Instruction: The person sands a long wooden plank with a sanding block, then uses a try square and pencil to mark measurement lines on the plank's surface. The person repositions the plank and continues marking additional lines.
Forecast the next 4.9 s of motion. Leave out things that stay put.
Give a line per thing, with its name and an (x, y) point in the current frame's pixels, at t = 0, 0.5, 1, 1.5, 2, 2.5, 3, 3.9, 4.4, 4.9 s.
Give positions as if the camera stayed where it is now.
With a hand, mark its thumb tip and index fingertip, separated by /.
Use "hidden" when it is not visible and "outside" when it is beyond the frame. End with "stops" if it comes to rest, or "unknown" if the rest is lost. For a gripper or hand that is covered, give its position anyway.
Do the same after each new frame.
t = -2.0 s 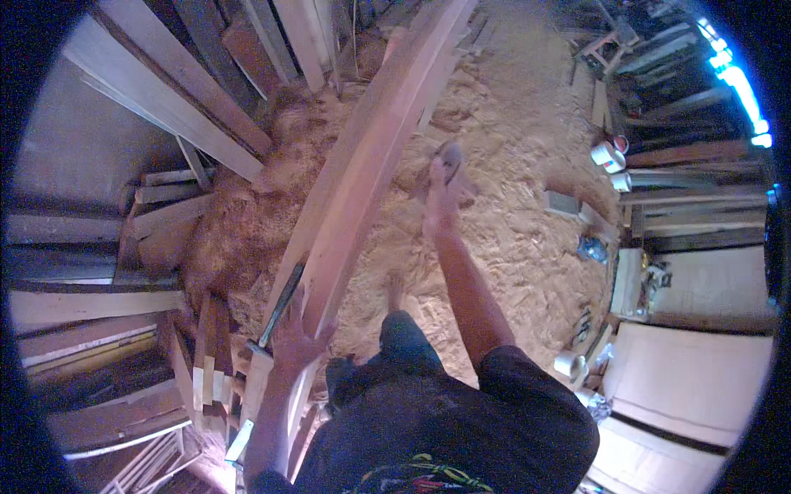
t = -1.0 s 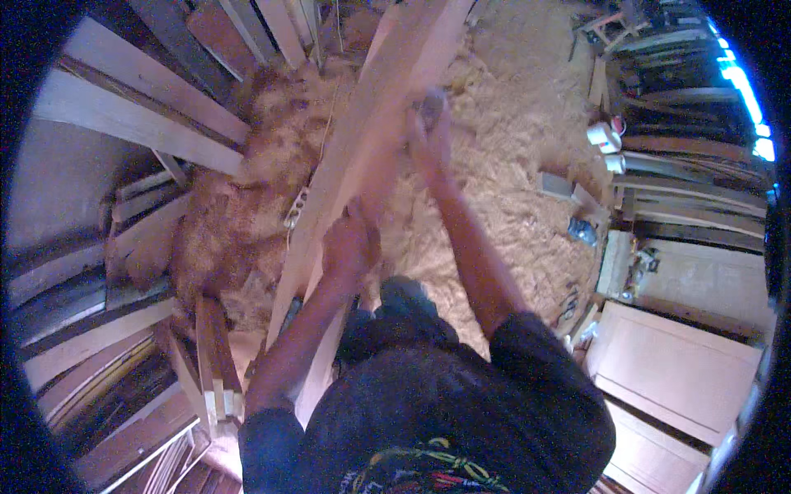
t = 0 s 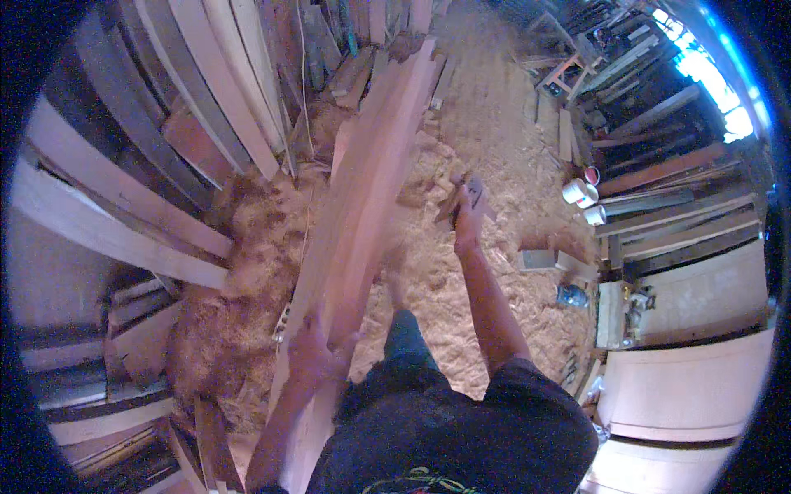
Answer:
wooden hand plane: (471, 198) (440, 76) (434, 72) (430, 77) (435, 51) (491, 165) (513, 111) (410, 72) (407, 80) (413, 65)
long reddish wooden plank: (346, 278) (375, 192) (378, 181) (380, 175) (368, 191) (380, 189) (375, 189) (397, 153) (393, 150) (392, 146)
left hand: (351, 332)/(315, 301) (396, 166)/(373, 150) (396, 179)/(377, 157) (393, 179)/(376, 154) (381, 190)/(362, 170) (392, 180)/(378, 156) (393, 185)/(379, 159) (407, 132)/(394, 155) (406, 128)/(394, 153) (401, 130)/(389, 146)
right hand: (462, 184)/(471, 181) (426, 74)/(438, 71) (423, 77)/(434, 70) (422, 74)/(435, 69) (424, 52)/(435, 52) (485, 145)/(484, 149) (517, 103)/(509, 100) (424, 74)/(400, 73) (422, 83)/(394, 83) (426, 70)/(399, 67)

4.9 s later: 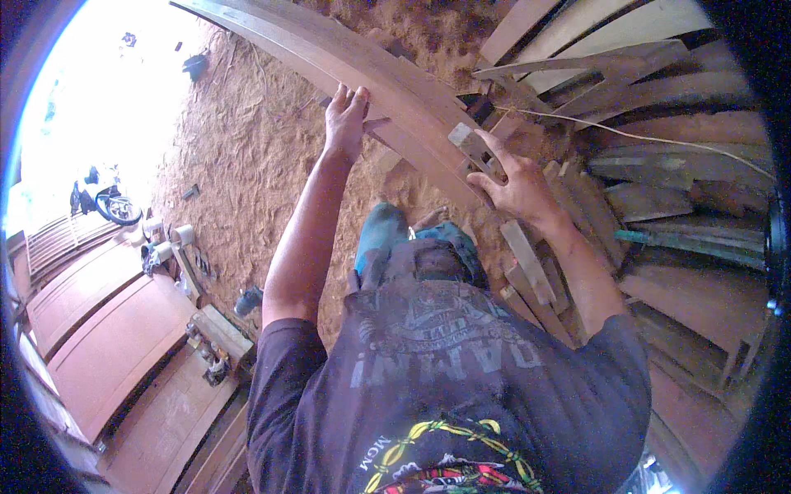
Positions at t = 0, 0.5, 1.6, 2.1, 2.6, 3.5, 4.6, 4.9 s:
wooden hand plane: (480, 152) (505, 179) (523, 200) (542, 99) outside (254, 5) outside outside
long reddish wooden plank: (340, 64) (342, 68) (339, 63) (292, 41) (275, 26) (279, 31) (250, 15) (246, 12)
left hand: (364, 86)/(361, 76) (359, 85)/(356, 76) (361, 86)/(364, 81) (377, 86)/(361, 74) (306, 33)/(282, 33) (309, 43)/(282, 47) (244, 9)/(231, 18) (249, 15)/(230, 23)
right hand: (464, 174)/(476, 121) (498, 208)/(507, 160) (517, 224)/(528, 184) (540, 105)/(565, 90) (275, 10)/outside (249, 17)/outside (217, 2)/outside (208, 4)/outside

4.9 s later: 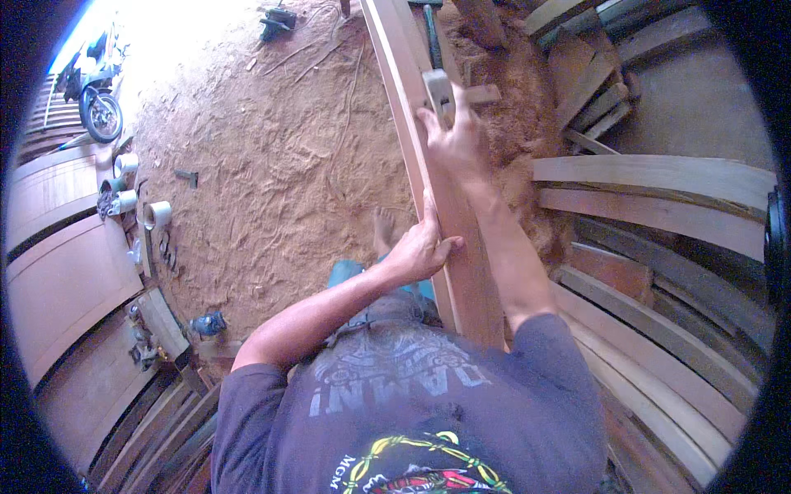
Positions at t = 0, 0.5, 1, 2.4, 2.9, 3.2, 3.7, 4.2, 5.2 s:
wooden hand plane: (441, 99) (450, 133) (469, 106) outside outside outside outside outside outside
long reddish wooden plank: (455, 222) (453, 238) (444, 212) outside outside outside outside (397, 27) (443, 173)
left hand: (456, 241)/(419, 185) (455, 247)/(417, 196) (438, 236)/(426, 184) outside outside outside outside outside (413, 22)/(403, 52)
right hand: (427, 122)/(454, 91) (433, 144)/(458, 110) (451, 112)/(482, 91) outside outside outside outside outside (408, 254)/(413, 266)

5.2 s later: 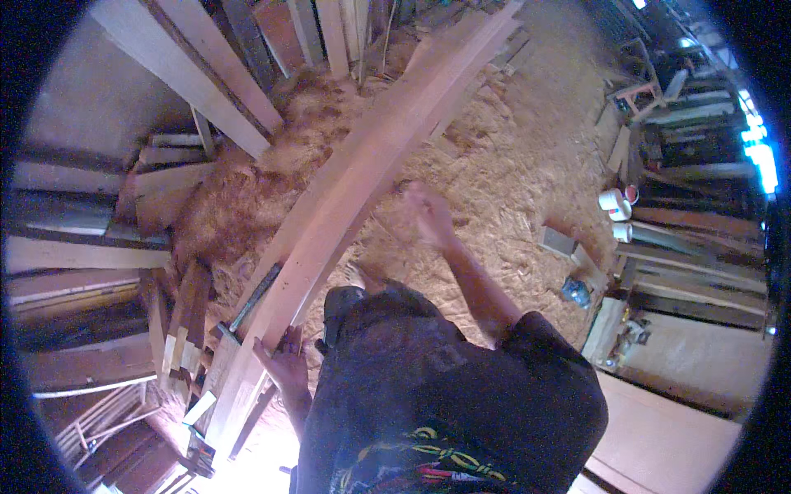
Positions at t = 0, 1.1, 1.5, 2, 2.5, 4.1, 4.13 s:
long reddish wooden plank: (331, 222) (340, 241) (288, 313) (285, 397) (206, 414) (119, 121) (119, 122)
left hand: (252, 336)/(276, 323) (301, 427)/(295, 419) (298, 468)/(290, 456) outside (152, 442)/(144, 420) (336, 289)/(319, 292) (339, 290)/(319, 293)
right hand: (404, 198)/(408, 187) (425, 83)/(420, 82) (311, 176)/(304, 181) (241, 278)/(245, 282) (203, 213)/(215, 223) (100, 76)/(104, 75) (101, 76)/(104, 75)

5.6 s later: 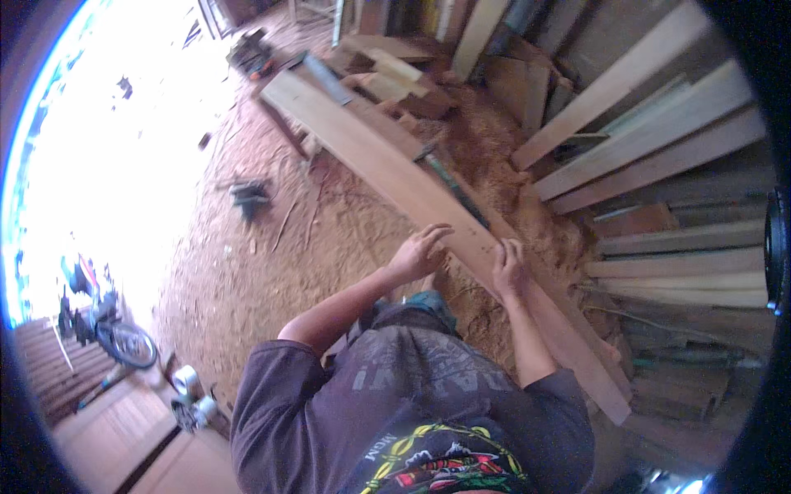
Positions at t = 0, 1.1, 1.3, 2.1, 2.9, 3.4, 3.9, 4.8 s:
long wooden plank with knots: (460, 235) (425, 209) stops
green-handled hammer: (452, 185) (417, 118) (399, 90) (390, 85) stops
try square with red handle: (321, 77) (321, 77) (321, 77) (321, 77) (321, 77) (333, 78) (314, 54) (330, 112)
dark pencil: hidden hidden hidden hidden (247, 75) (359, 75) (402, 145) (365, 96)
left hand: (440, 253)/(445, 231) (293, 260)/(295, 261) (289, 247)/(294, 249) (243, 177)/(249, 179) (241, 188)/(246, 189) (307, 72)/(308, 59) (296, 51)/(290, 42) (318, 130)/(328, 137)
right hand: (499, 247)/(502, 241) (434, 143)/(440, 135) (420, 117)/(423, 108) (270, 69)/(272, 67) (252, 76)/(252, 74) (348, 79)/(353, 80) (399, 133)/(404, 133) (352, 83)/(358, 110)

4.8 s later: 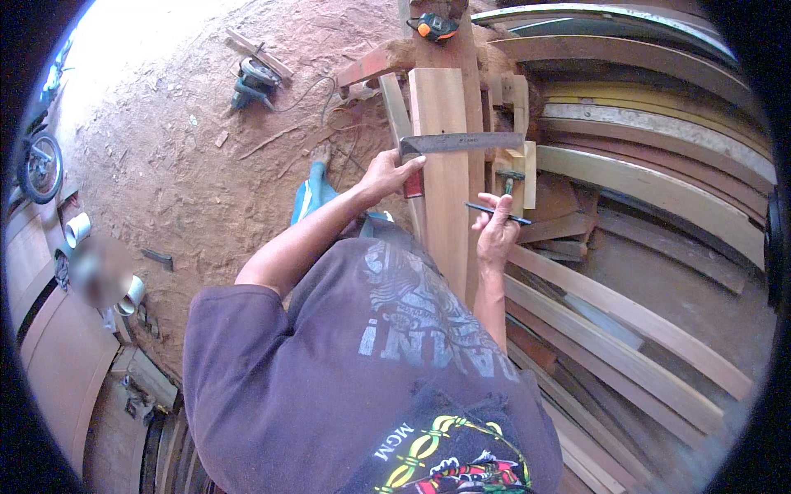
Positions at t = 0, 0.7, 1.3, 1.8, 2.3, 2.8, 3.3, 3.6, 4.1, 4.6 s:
try square with red handle: (442, 143) (444, 139) (441, 142) (435, 142) (426, 140) (433, 167) (397, 143) (396, 198) (399, 257) (435, 323)
dark pencil: (498, 214) (496, 186) (483, 149) (468, 132) (455, 136) (505, 241) (443, 312) (448, 298) (452, 341) (449, 362)
left hand: (422, 160)/(418, 164) (425, 151)/(419, 156) (424, 153)/(415, 153) (423, 154)/(415, 154) (420, 154)/(411, 153) (406, 186)/(402, 185) (362, 169)/(364, 167) (363, 225)/(362, 225) (364, 286)/(364, 283) (418, 344)/(416, 337)
right hand: (506, 197)/(477, 202) (488, 173)/(480, 167) (473, 135)/(464, 135) (449, 123)/(444, 126) (430, 121)/(436, 124) (504, 223)/(501, 212) (450, 301)/(455, 298) (452, 291)/(455, 286) (454, 331)/(458, 327) (447, 356)/(452, 350)

